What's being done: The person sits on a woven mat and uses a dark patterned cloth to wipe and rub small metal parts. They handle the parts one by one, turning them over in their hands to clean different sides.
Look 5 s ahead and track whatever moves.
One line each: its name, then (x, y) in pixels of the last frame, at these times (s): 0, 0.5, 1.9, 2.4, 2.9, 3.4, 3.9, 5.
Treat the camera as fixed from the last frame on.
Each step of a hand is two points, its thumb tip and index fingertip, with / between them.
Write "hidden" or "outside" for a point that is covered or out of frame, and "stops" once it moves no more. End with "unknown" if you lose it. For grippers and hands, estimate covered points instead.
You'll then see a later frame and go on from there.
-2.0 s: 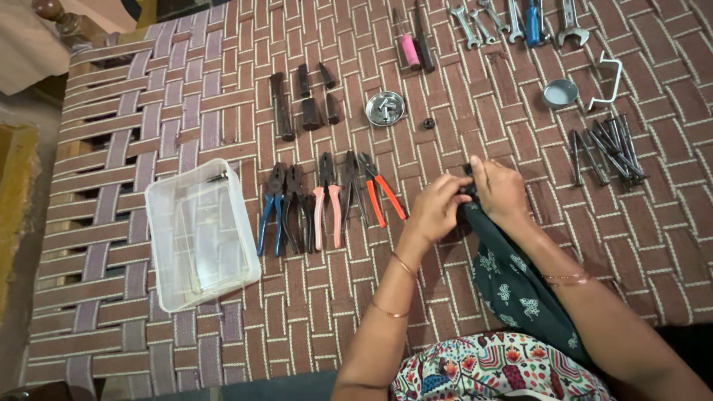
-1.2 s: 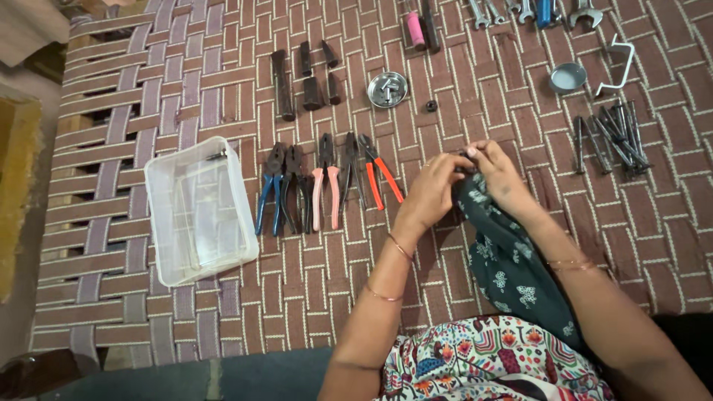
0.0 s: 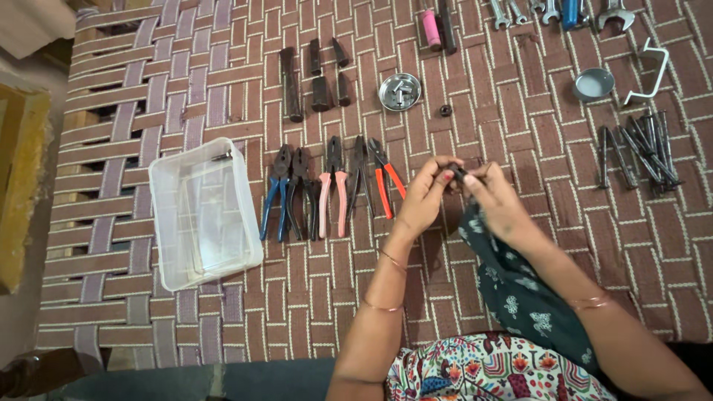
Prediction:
dark metal bolt: (458, 174) (450, 183) (438, 188) (436, 188) (441, 189) (451, 187) (457, 192) hidden
left hand: (451, 170)/(461, 165) (436, 166)/(455, 168) (397, 161)/(461, 165) (393, 162)/(456, 171) (391, 167)/(464, 175) (429, 162)/(449, 145) (443, 164)/(473, 180) (474, 188)/(472, 184)
right hand: (468, 178)/(471, 181) (457, 188)/(462, 181) (446, 199)/(442, 192) (449, 200)/(442, 186) (437, 211)/(433, 200) (458, 192)/(461, 171) (474, 194)/(463, 182) (471, 204)/(470, 188)

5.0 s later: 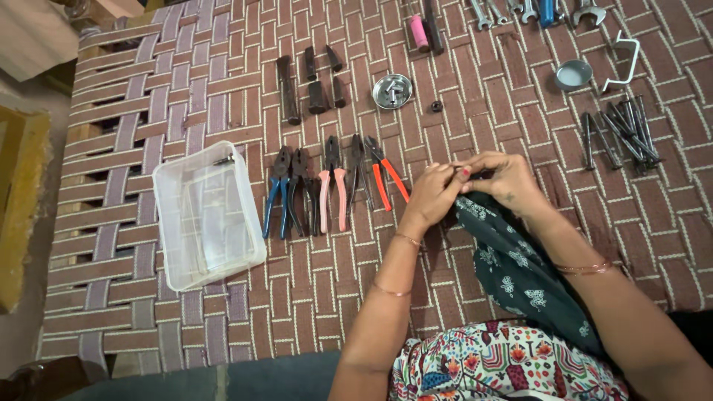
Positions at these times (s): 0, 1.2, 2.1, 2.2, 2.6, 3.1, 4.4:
left hand: (465, 171)/(464, 170) (435, 156)/(442, 161) (478, 171)/(481, 164) (468, 164)/(473, 160) (477, 179)/(478, 167) (425, 154)/(449, 149) (391, 154)/(449, 157)
right hand: (464, 187)/(462, 173) (452, 178)/(454, 171) (495, 148)/(488, 173) (486, 155)/(480, 176) (482, 176)/(473, 163) (472, 163)/(481, 147) (447, 172)/(450, 164)

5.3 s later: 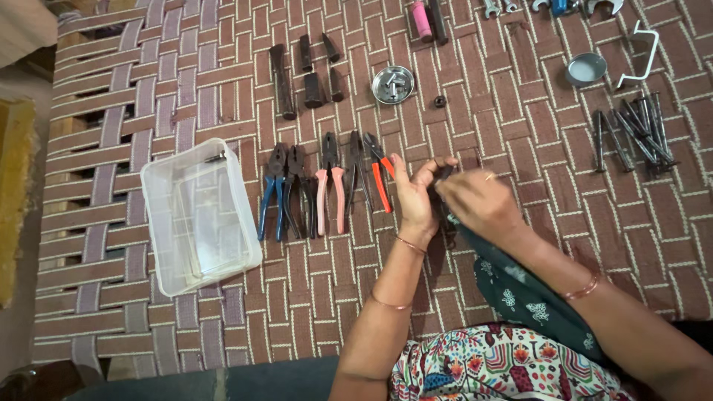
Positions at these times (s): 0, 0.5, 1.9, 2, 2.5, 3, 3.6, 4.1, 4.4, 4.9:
dark green floral cloth: (521, 287) (518, 282) (521, 284) (524, 291) (518, 281) (520, 274) (498, 250) (507, 221) (572, 244) (602, 288)
dark metal bolt: (441, 178) (439, 184) (442, 185) (446, 180) (438, 186) (465, 165) (435, 168) (411, 171) (396, 172) (415, 164)
left hand: (392, 157)/(451, 164) (392, 157)/(452, 166) (398, 155)/(457, 164) (398, 158)/(457, 165) (396, 155)/(455, 166) (459, 167)/(466, 170) (429, 157)/(428, 161) (375, 151)/(395, 154) (378, 153)/(394, 143) (405, 148)/(423, 132)
right hand: (446, 190)/(446, 182) (450, 181)/(453, 176) (457, 182)/(456, 173) (447, 193)/(446, 182) (451, 182)/(452, 172) (479, 163)/(486, 153) (482, 236)/(494, 226) (555, 140)/(557, 144) (636, 141)/(634, 151) (649, 143)/(626, 139)

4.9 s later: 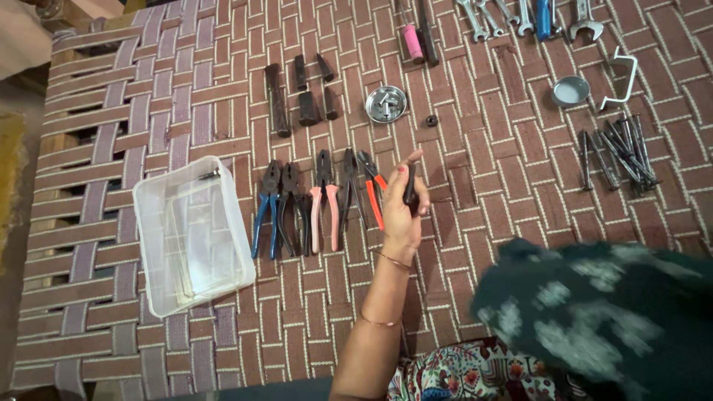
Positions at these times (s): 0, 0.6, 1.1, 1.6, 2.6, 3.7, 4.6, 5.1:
dark green floral cloth: (590, 312) (491, 274) (493, 267) (492, 276) (490, 277) (484, 287) stops
dark metal bolt: (410, 185) (438, 183) (450, 182) (448, 177) (442, 183) (430, 178) stops
left hand: (401, 169)/(418, 154) (428, 178)/(435, 158) (440, 179)/(446, 166) (449, 188)/(444, 165) (440, 185)/(445, 171) (426, 177)/(428, 165) (424, 180)/(428, 166) (420, 179)/(429, 167)
right hand: (632, 174)/(611, 168) (447, 193)/(448, 177) (482, 168)/(473, 171) (458, 186)/(457, 181) (452, 192)/(440, 203) (441, 197)/(439, 198) (450, 194)/(441, 213) (452, 195)/(439, 211)

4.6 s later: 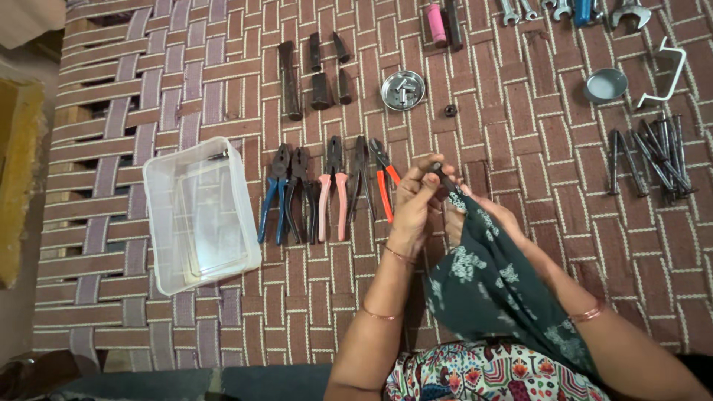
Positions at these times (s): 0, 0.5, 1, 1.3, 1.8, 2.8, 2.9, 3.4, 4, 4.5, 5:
dark metal bolt: (441, 175) (440, 176) (461, 182) (472, 188) (465, 188) hidden hidden hidden (462, 197) hidden hidden
left hand: (434, 175)/(439, 159) (430, 173)/(440, 161) (462, 187)/(465, 164) (459, 196)/(463, 188) (468, 193)/(468, 183) (463, 191)/(466, 185) (463, 190)/(465, 186) (455, 183)/(465, 185) (460, 187)/(470, 194) (463, 190)/(465, 180) (469, 188)/(468, 185)
right hand: (461, 189)/(451, 208) (463, 191)/(448, 207) (479, 182)/(477, 172) (478, 195)/(479, 191) (476, 191)/(481, 165) (474, 192)/(486, 186) (472, 193)/(485, 183) (458, 200)/(465, 184) (472, 191)/(479, 180) (467, 187)/(475, 175) (476, 185)/(469, 188)

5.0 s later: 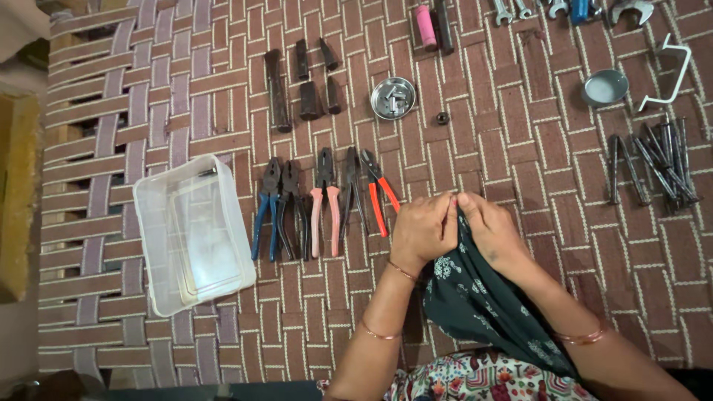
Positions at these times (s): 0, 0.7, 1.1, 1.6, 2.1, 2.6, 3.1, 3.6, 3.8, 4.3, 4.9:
dark green floral cloth: (486, 299) (488, 299) (491, 290) (493, 284) (490, 287) (490, 280) (483, 285) (482, 283) (485, 279) (479, 292) (486, 286)
dark metal bolt: hidden hidden hidden (438, 189) (431, 185) (443, 200) (430, 190) (433, 187) (433, 195) (429, 188) (424, 193)
left hand: (455, 203)/(454, 200) (446, 194)/(453, 197) (452, 200)/(448, 187) (448, 194)/(442, 182) (439, 188)/(436, 182) (453, 205)/(454, 196) (438, 192)/(442, 186) (439, 191)/(438, 184) (443, 198)/(447, 188) (432, 188)/(429, 188) (415, 185)/(426, 178)
right hand: (463, 198)/(458, 200) (471, 203)/(471, 199) (462, 187)/(457, 178) (464, 187)/(457, 184) (459, 187)/(452, 178) (464, 184)/(456, 192) (456, 179)/(451, 189) (453, 184)/(452, 180) (463, 185)/(447, 185) (441, 198)/(451, 186) (453, 207)/(445, 198)

